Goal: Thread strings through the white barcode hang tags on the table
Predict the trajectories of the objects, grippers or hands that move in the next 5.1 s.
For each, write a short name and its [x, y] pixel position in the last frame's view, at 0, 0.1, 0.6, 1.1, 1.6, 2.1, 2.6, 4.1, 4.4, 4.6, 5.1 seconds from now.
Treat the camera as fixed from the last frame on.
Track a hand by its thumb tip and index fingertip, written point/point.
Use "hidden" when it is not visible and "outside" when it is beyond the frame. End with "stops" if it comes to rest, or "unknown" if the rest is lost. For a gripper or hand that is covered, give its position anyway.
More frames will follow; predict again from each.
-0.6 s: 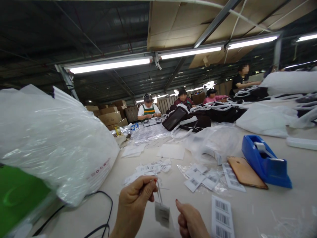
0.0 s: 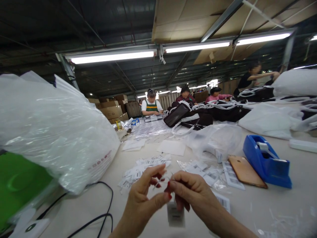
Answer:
white hang tag with string: [176, 214] [176, 212] [177, 202] [176, 207] [172, 224] [172, 226] [172, 224] [174, 210] stops
left hand: [169, 193]/[164, 167] [176, 219]/[170, 173] [199, 219]/[179, 178] [194, 213]/[180, 183] [172, 202]/[193, 205] [169, 200]/[185, 199] [174, 208]/[181, 218] [175, 217]/[175, 211] [172, 216]/[176, 216] [172, 222]/[177, 218] [171, 215]/[179, 219]
right hand: [168, 181]/[169, 195] [170, 177]/[169, 191] [173, 169]/[174, 180] [170, 167]/[171, 176] [175, 162]/[178, 165] [178, 161]/[180, 162] [173, 162]/[176, 164] unknown

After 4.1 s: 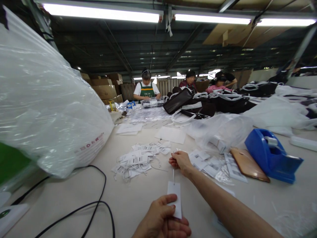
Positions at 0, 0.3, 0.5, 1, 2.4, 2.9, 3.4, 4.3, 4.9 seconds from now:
strip of barcode stickers: [221, 223] [221, 223] [221, 223] [221, 223] hidden hidden [223, 223] [210, 197] [210, 197]
single barcode sticker: hidden hidden hidden hidden hidden hidden [238, 199] outside hidden
left hand: [176, 208]/[174, 199] [174, 208]/[176, 205] [173, 214]/[176, 207] [171, 205]/[180, 209] unknown

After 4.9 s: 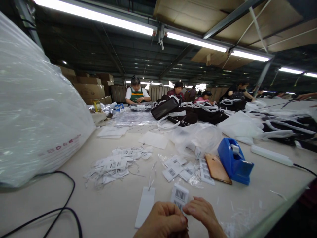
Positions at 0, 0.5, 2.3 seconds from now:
left hand: [186, 221]/[183, 223] outside [157, 206]/[159, 213]

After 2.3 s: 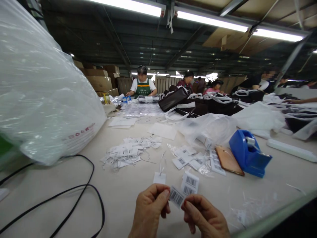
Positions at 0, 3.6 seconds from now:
single barcode sticker: [176, 197] [158, 190]
right hand: [183, 200]/[182, 202] [163, 189]/[163, 190]

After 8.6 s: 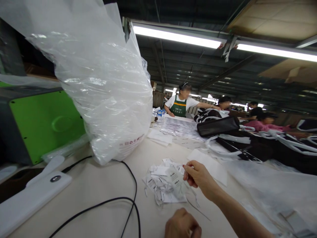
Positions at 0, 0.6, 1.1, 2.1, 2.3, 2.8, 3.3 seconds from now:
white printed hang tag with string: [175, 176] [194, 199] outside [196, 229] [196, 230] [195, 232] outside
right hand: [183, 165]/[186, 170] [203, 178]/[210, 185] [220, 199]/[231, 213] outside/[223, 229] outside/[225, 219] outside [284, 215]/[280, 225]

